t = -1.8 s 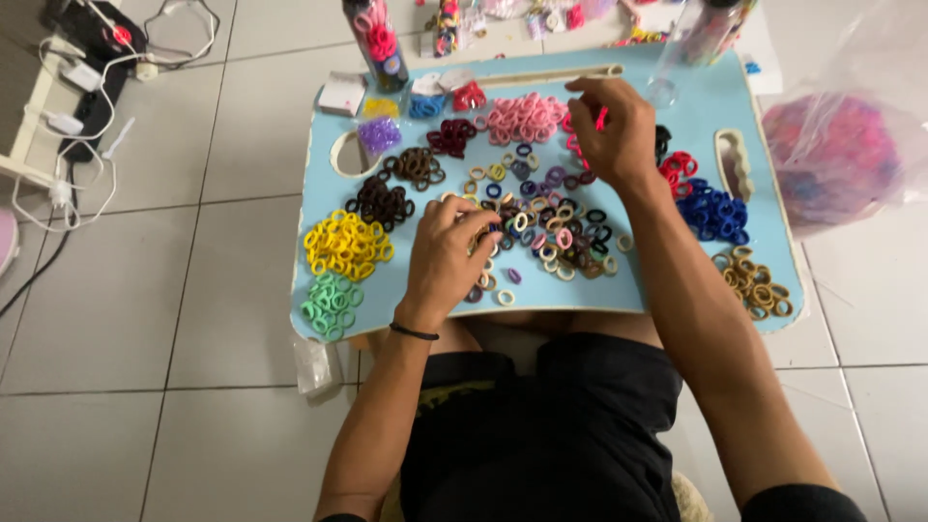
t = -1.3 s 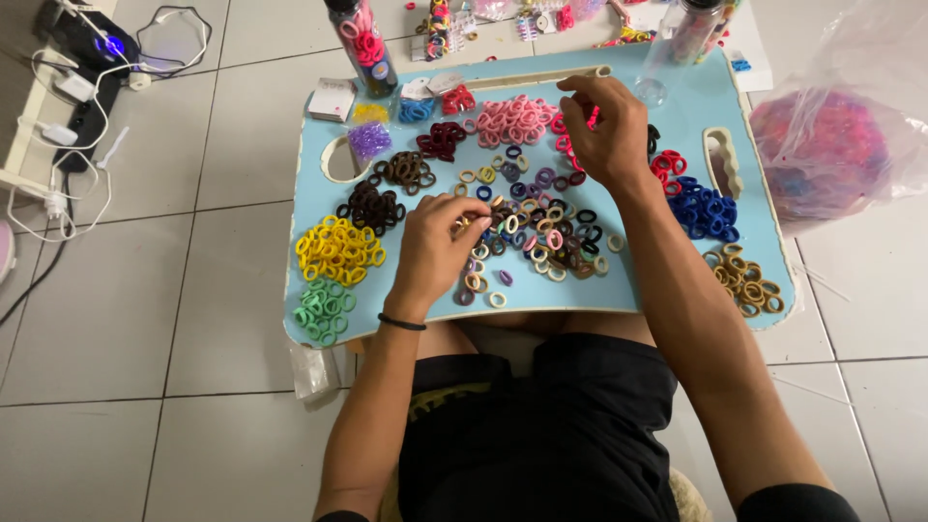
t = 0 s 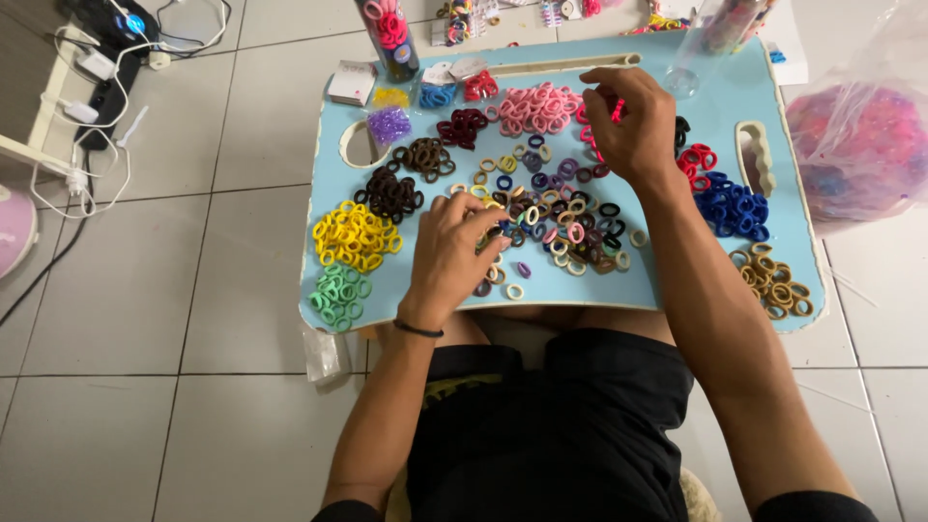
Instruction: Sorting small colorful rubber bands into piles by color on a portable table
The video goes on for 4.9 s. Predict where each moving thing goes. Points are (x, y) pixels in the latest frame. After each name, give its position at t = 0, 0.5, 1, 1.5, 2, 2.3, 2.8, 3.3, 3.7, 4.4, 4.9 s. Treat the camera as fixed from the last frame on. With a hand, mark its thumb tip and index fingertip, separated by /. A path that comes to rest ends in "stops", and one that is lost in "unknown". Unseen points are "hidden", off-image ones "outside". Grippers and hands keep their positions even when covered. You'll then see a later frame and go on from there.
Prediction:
dark brown hair tie: hidden (487, 224) (401, 180) hidden hidden hidden hidden hidden hidden hidden hidden
brown hair tie: hidden hidden hidden hidden hidden (514, 193) (520, 183) (426, 146) hidden hidden hidden
left hand: (507, 243)/(504, 216) (486, 225)/(488, 225) (397, 177)/(398, 176) (454, 201)/(454, 186) (463, 195)/(464, 194) (507, 201)/(511, 192) (520, 187)/(518, 182) (427, 148)/(427, 143) (418, 139)/(419, 137) (466, 231)/(475, 205) (456, 226)/(465, 200)
right hand: (592, 91)/(583, 80) (595, 91)/(586, 78) (596, 90)/(587, 79) (593, 89)/(584, 78) (597, 89)/(586, 79) (595, 90)/(586, 80) (594, 89)/(585, 79) (594, 92)/(585, 79) (595, 91)/(586, 78) (589, 98)/(582, 88) (508, 238)/(507, 220)

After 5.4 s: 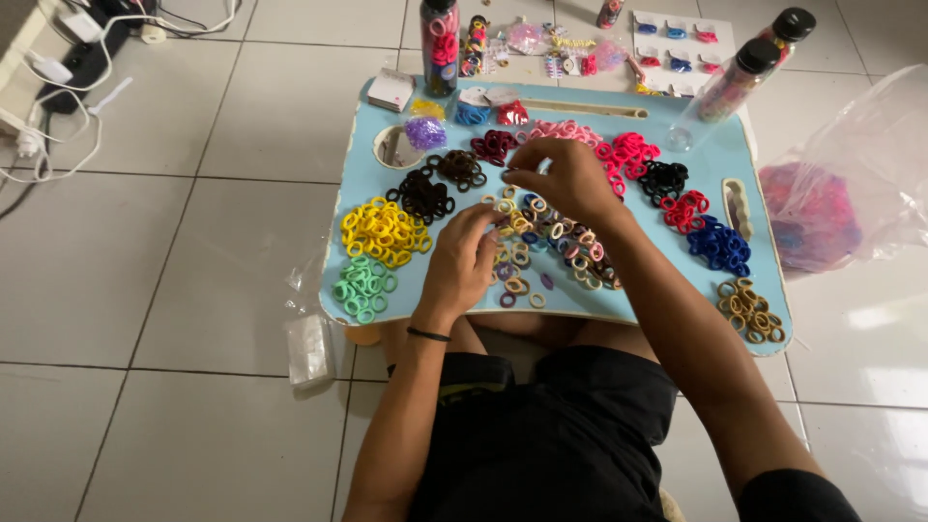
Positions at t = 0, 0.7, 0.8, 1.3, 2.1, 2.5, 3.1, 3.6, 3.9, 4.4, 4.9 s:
brown hair tie: hidden hidden hidden hidden (605, 257) (590, 282) (520, 229) (479, 161) (479, 160) hidden hidden
brown hair tie: hidden hidden hidden hidden hidden hidden hidden (601, 242) (601, 243) (621, 225) (508, 174)
left hand: (495, 233)/(503, 214) (492, 235)/(504, 219) (491, 235)/(502, 220) (497, 232)/(510, 218) (502, 237)/(509, 220) (572, 291)/(571, 264) (518, 234)/(514, 230) (478, 165)/(473, 160) (481, 162)/(469, 157) (584, 204)/(578, 200) (509, 180)/(509, 172)
right hand: (506, 180)/(509, 167) (634, 186)/(639, 172) (651, 229)/(655, 214) (623, 294)/(634, 281) (609, 261)/(615, 254) (590, 283)/(598, 273) (633, 257)/(636, 251) (603, 239)/(612, 241) (603, 245)/(611, 240) (622, 222)/(629, 220) (650, 232)/(653, 220)

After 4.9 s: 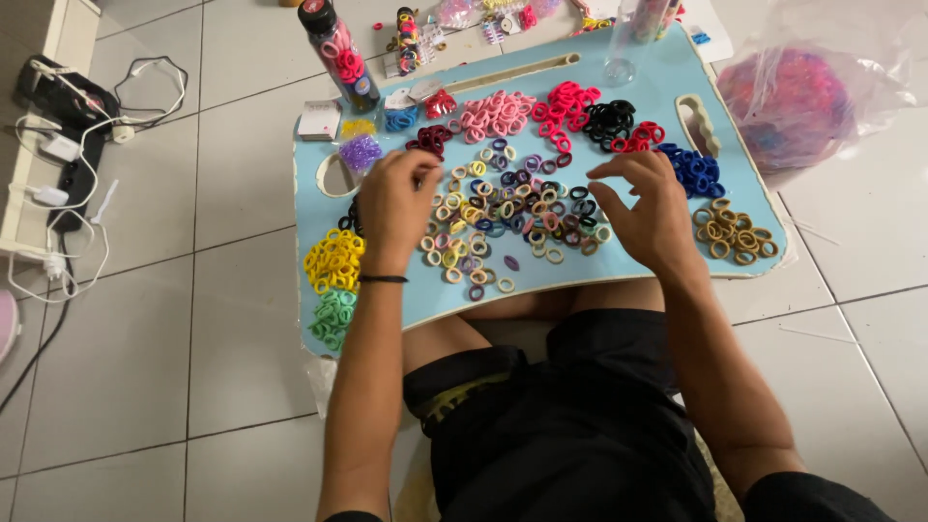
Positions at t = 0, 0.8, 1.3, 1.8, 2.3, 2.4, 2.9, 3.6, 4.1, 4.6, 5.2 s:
dark brown hair tie: hidden (560, 217) (539, 221) (544, 258) (557, 251) (542, 232) (378, 207) hidden hidden hidden hidden
light brown hair tie: hidden hidden hidden (588, 248) (588, 248) (588, 248) (588, 248) (588, 248) (588, 244) (524, 219) hidden
left hand: (441, 176)/(437, 168) (423, 174)/(421, 167) (521, 219)/(521, 217) (488, 243)/(490, 233) (551, 256)/(547, 249) (545, 242)/(537, 234) (375, 210)/(374, 214) (469, 219)/(464, 214) (583, 247)/(583, 247) (530, 220)/(531, 219) (472, 212)/(466, 210)
right hand: (593, 184)/(591, 171) (564, 219)/(565, 211) (557, 231)/(557, 224) (601, 230)/(604, 221) (647, 204)/(644, 200) (649, 206)/(645, 202) (650, 214)/(643, 209) (643, 213)/(642, 208) stops

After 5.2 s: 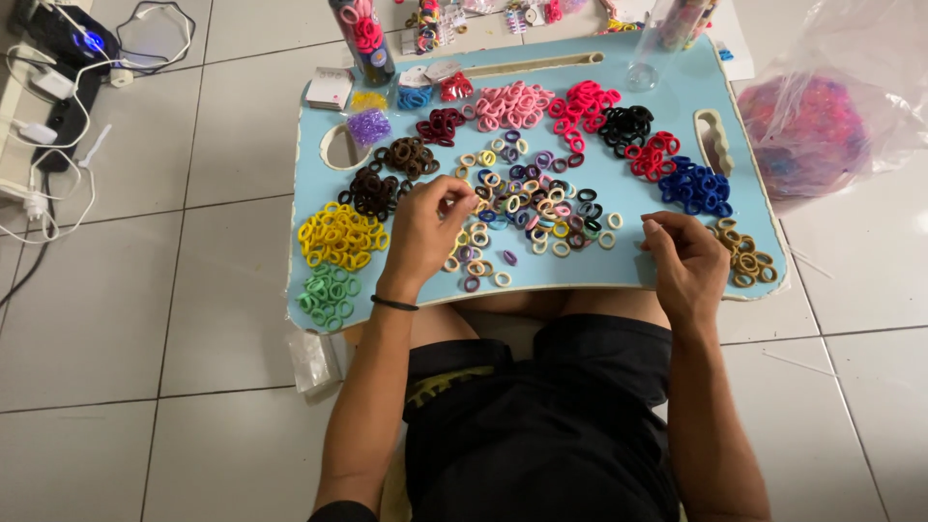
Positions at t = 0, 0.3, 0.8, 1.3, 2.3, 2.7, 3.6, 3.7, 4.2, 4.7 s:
left hand: (480, 200)/(474, 198) (512, 207)/(510, 208) (547, 230)/(550, 211) (528, 204)/(526, 194) (486, 197)/(494, 193) (513, 193)/(513, 183) (403, 186)/(399, 183) (398, 186)/(392, 175) (445, 221)/(449, 206) (499, 222)/(506, 206)

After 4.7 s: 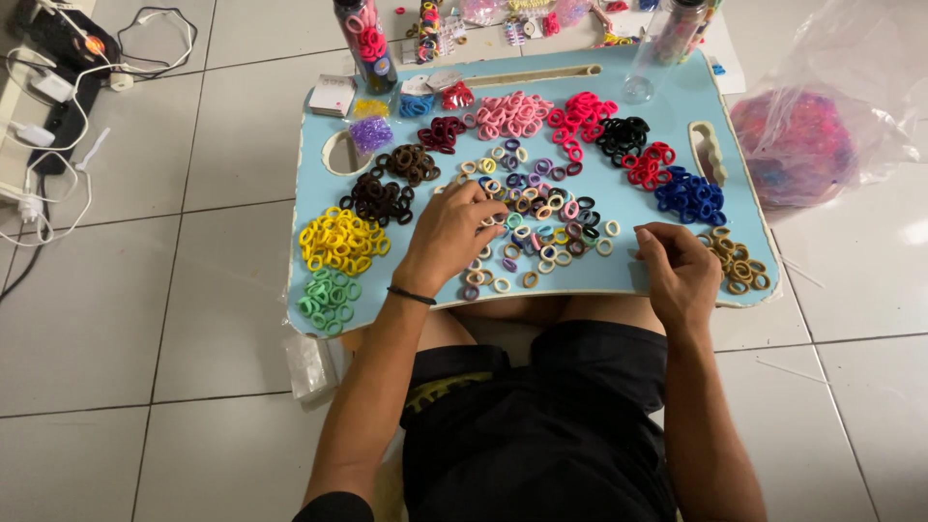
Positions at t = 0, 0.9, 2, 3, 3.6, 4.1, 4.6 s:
black hair tie: (586, 203) (586, 203) (586, 203) (624, 129) hidden hidden hidden
left hand: (498, 228)/(505, 213) (473, 262)/(467, 239) (458, 216)/(453, 206) stops
right hand: (642, 233)/(642, 229) (641, 234)/(641, 230) (601, 205)/(604, 199) (631, 138)/(634, 134) (553, 196)/(547, 189) (542, 203)/(542, 194) (550, 192)/(555, 184)

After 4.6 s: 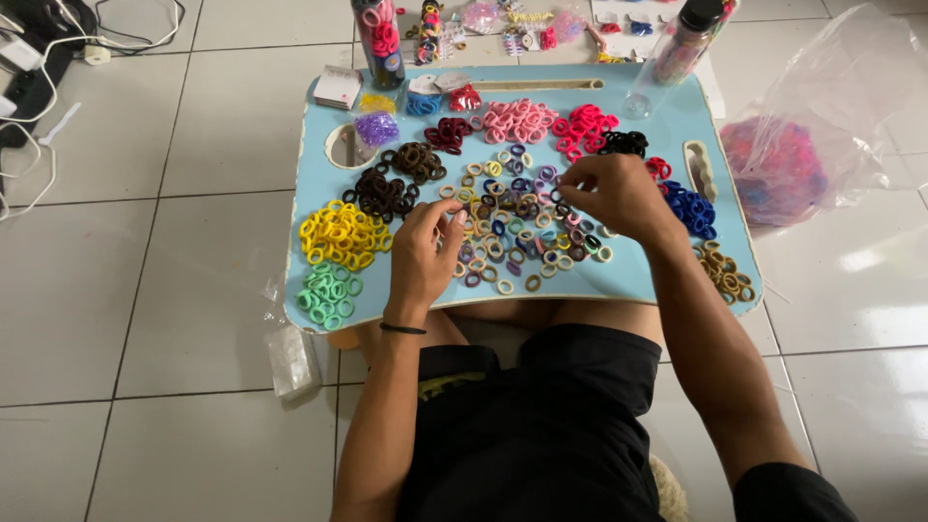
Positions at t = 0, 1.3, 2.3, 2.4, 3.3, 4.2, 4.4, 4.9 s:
black hair tie: (592, 242) (590, 247) (632, 139) hidden hidden hidden hidden hidden
left hand: (465, 217)/(462, 208) (465, 216)/(462, 208) (464, 217)/(461, 208) (464, 218)/(462, 208) (463, 219)/(463, 212) (435, 209)/(448, 201) (421, 206)/(437, 197) (416, 205)/(434, 202)
right hand: (556, 196)/(561, 188) (594, 248)/(587, 242) (648, 149)/(640, 141) (642, 167)/(643, 162) (656, 176)/(647, 170) (545, 207)/(538, 183) (490, 236)/(471, 215) (481, 245)/(478, 244)

